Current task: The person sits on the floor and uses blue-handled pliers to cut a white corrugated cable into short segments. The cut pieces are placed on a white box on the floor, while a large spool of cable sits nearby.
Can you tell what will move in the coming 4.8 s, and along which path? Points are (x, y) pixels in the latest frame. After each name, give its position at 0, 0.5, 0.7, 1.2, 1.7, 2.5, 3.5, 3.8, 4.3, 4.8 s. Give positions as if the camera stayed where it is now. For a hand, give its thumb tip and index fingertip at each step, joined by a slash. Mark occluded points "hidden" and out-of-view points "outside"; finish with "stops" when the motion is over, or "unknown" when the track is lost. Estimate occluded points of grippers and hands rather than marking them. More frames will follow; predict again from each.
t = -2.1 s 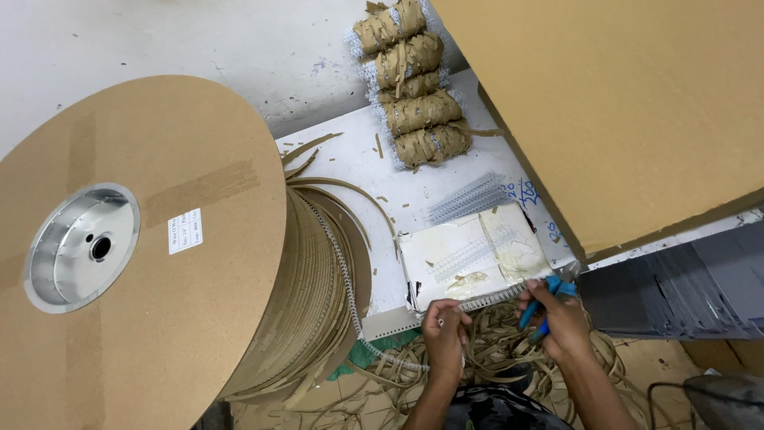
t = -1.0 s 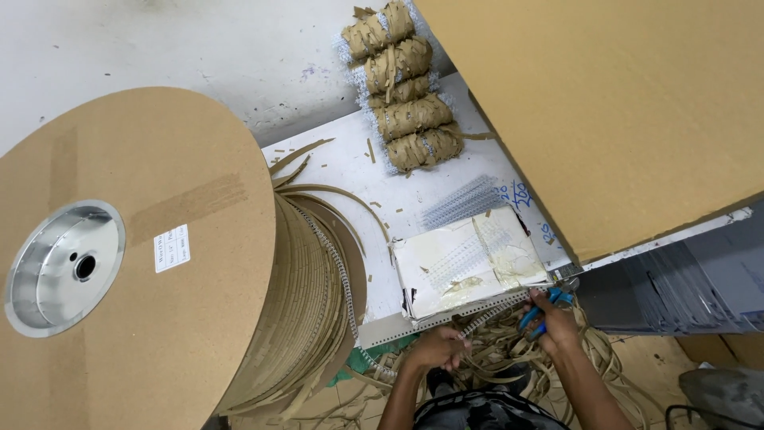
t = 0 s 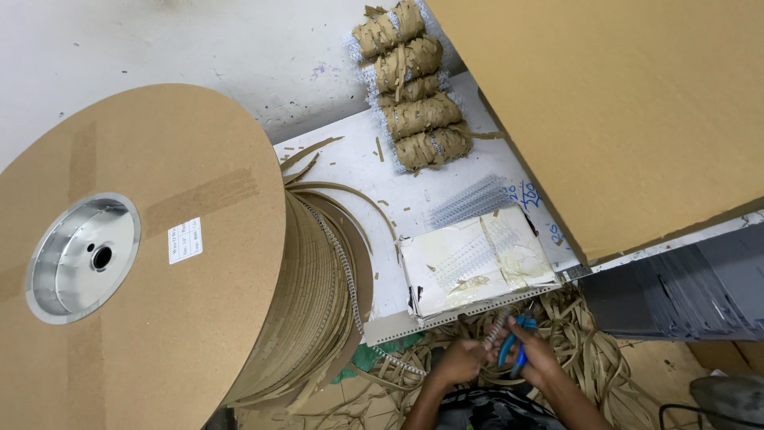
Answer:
blue-handled pliers: (519, 333) (550, 317) (550, 311) (549, 303) (552, 304) (486, 331) (557, 302) (575, 303) (536, 277) (441, 387)
short white coil segment: hidden hidden hidden hidden hidden hidden (508, 301) (518, 308) (476, 267) hidden
left hand: (489, 343)/(489, 363) (480, 337)/(484, 356) (478, 329)/(479, 348) (462, 319)/(458, 337) (461, 313)/(467, 340) (471, 315)/(478, 318) (471, 313)/(473, 309) (481, 326)/(485, 322) (455, 302)/(460, 288) (417, 363)/(449, 369)
right hand: (507, 319)/(502, 322) (535, 304)/(537, 304) (531, 296)/(531, 298) (530, 288)/(531, 293) (534, 290)/(533, 294) (475, 337)/(483, 352) (542, 288)/(542, 290) (554, 292)/(556, 293) (515, 269)/(508, 263) (443, 409)/(443, 410)

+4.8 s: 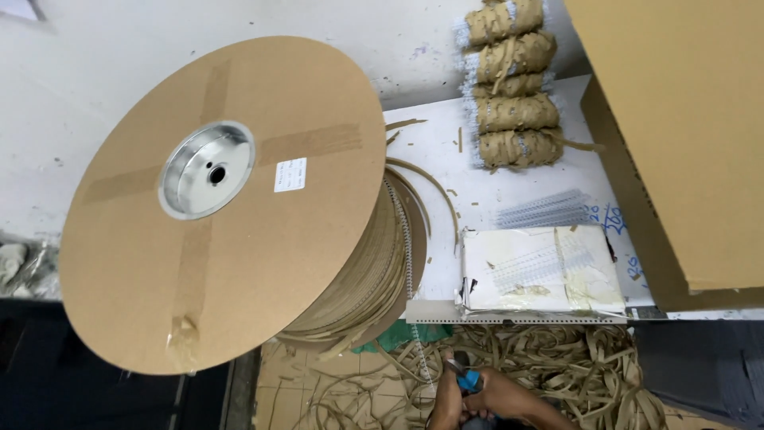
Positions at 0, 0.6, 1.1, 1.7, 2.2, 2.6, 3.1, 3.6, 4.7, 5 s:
blue-handled pliers: (467, 379) (479, 370) (555, 359) (580, 380) (541, 345) (536, 352) (588, 359) (604, 333) (567, 353) (541, 350)
long white coiled cable: (420, 352) (417, 363) (463, 344) (53, 108) outside (428, 354) (422, 334) (413, 319) (412, 318) (424, 333)
left hand: (446, 351)/(477, 367) (441, 381)/(452, 374) (426, 340)/(432, 332) outside outside (511, 386)/(509, 391) (530, 375)/(520, 397) (513, 342)/(510, 365) (502, 319)/(498, 336) (502, 322)/(510, 321)
right hand: (464, 400)/(464, 401) (461, 383)/(464, 386) (534, 362)/(525, 364) (562, 373)/(559, 378) (520, 346)/(520, 353) (516, 359)/(491, 335) (576, 340)/(565, 337) (584, 316)/(592, 325) (550, 338)/(547, 359) (534, 359)/(532, 343)

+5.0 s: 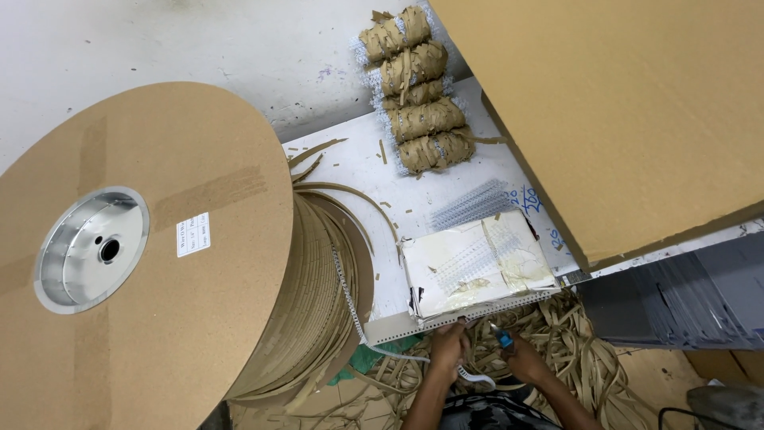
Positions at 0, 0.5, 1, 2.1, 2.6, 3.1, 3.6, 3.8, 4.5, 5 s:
blue-handled pliers: (504, 339) (484, 334) (543, 315) (560, 308) (558, 305) (559, 306) (562, 303) (565, 305) (544, 277) (535, 273)
long white coiled cable: (392, 354) (392, 347) (389, 358) (384, 350) (385, 348) (364, 342) (387, 349) (385, 348) (379, 344) (382, 350)
short white coil segment: hidden hidden (503, 305) (509, 304) (507, 303) (507, 305) (517, 315) (518, 317) (481, 267) hidden
left hand: (462, 323)/(470, 320) (469, 324)/(472, 327) (473, 317)/(473, 320) (473, 317)/(474, 315) (472, 315)/(474, 313) (473, 313)/(472, 311) (486, 336)/(488, 330) (487, 333)/(492, 326) (463, 297)/(462, 286) (455, 295)/(465, 287)
right hand: (499, 349)/(494, 334) (470, 337)/(484, 357) (529, 297)/(527, 308) (544, 291)/(546, 296) (546, 293)/(542, 293) (549, 288)/(551, 295) (549, 293)/(547, 297) (548, 297)/(549, 299) (526, 271)/(518, 266) (515, 269)/(509, 262)

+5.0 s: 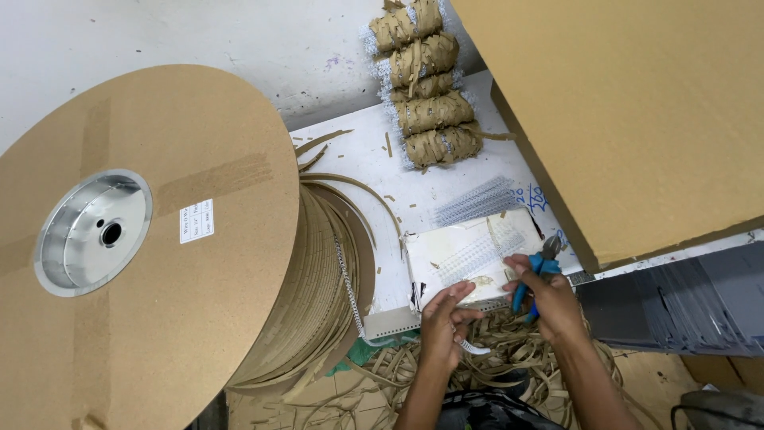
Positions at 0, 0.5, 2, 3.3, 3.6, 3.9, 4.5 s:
blue-handled pliers: (537, 271) (534, 321) (481, 329) (561, 290) (540, 271) (532, 283) (508, 328)
left hand: (455, 290)/(466, 283) (506, 322)/(510, 336) (469, 313)/(473, 325) (466, 298)/(464, 286) (459, 291)/(456, 278) (462, 293)/(465, 282) (485, 304)/(505, 339)
right hand: (517, 267)/(511, 260) (511, 316)/(513, 318) (472, 333)/(477, 349) (545, 277)/(534, 276) (524, 263)/(512, 259) (511, 277)/(505, 267) (487, 340)/(494, 348)

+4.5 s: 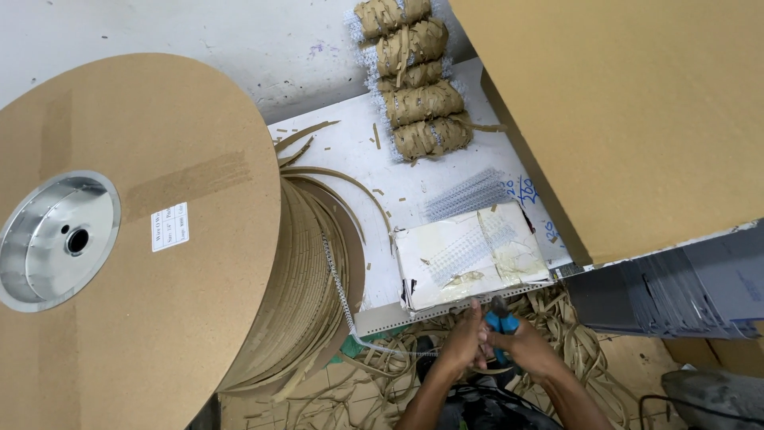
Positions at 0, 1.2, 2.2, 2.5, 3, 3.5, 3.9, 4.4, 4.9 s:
blue-handled pliers: (500, 324) (511, 317) (474, 327) (522, 315) (543, 302) (544, 300) (545, 303) (560, 305) (530, 264)
long white coiled cable: (382, 349) (371, 339) (377, 345) (378, 339) (366, 341) (376, 348) (361, 333) (378, 348) (372, 352)
short white coil segment: hidden hidden hidden (497, 297) (496, 296) (495, 295) (498, 296) (506, 307) (474, 260)
left hand: (477, 302)/(498, 335) (458, 312)/(466, 318) (467, 305)/(470, 314) (463, 310)/(465, 309) (463, 307)/(463, 306) (461, 305)/(462, 303) (462, 306)/(463, 303) (470, 320)/(475, 322) (446, 286)/(442, 274)
right hand: (479, 336)/(487, 344) (494, 313)/(488, 319) (462, 334)/(471, 349) (508, 301)/(506, 314) (531, 283)/(531, 289) (529, 284)/(529, 287) (535, 286)/(535, 292) (542, 291)/(544, 295) (510, 259)/(503, 254)

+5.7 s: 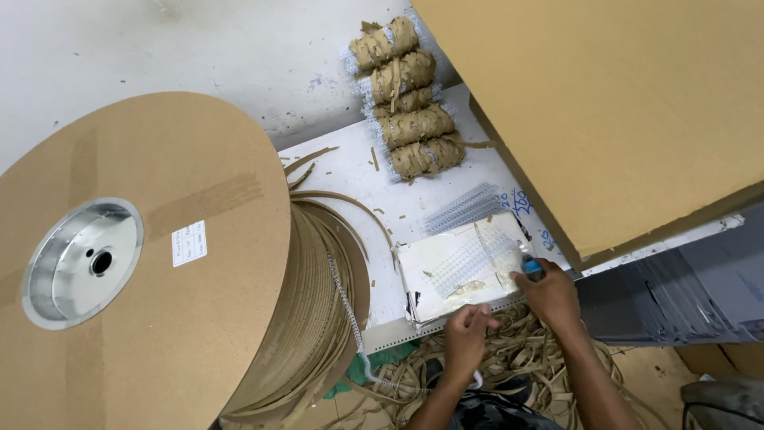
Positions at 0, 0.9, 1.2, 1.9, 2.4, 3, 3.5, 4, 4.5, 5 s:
blue-handled pliers: (530, 266) (542, 241) (551, 230) (528, 264) (512, 274) (520, 305) (534, 313) (539, 317) (546, 325) (548, 308)
long white coiled cable: (382, 382) (363, 351) (362, 344) (378, 340) (366, 327) (361, 329) (517, 304) (522, 305) (357, 326) (362, 341)
bunch of white coil segments: (472, 260) (471, 257) (469, 261) (470, 257) (470, 257) (473, 243) (467, 197) (475, 199) (460, 199) (460, 199)
left hand: (483, 305)/(492, 316) (488, 283)/(491, 276) (492, 285)/(487, 268) (470, 302)/(463, 299) (465, 283)/(470, 284) (478, 257)/(465, 246) (462, 196)/(452, 194) (482, 215)/(458, 196) (513, 312)/(518, 310) (476, 331)/(472, 349)
right hand: (514, 273)/(524, 279) (528, 246)/(540, 241) (535, 232)/(542, 217) (516, 268)/(511, 256) (491, 285)/(496, 288) (497, 310)/(493, 314) (512, 309)/(500, 321) (519, 309)/(510, 315) (527, 309)/(530, 316) (532, 295)/(537, 302)

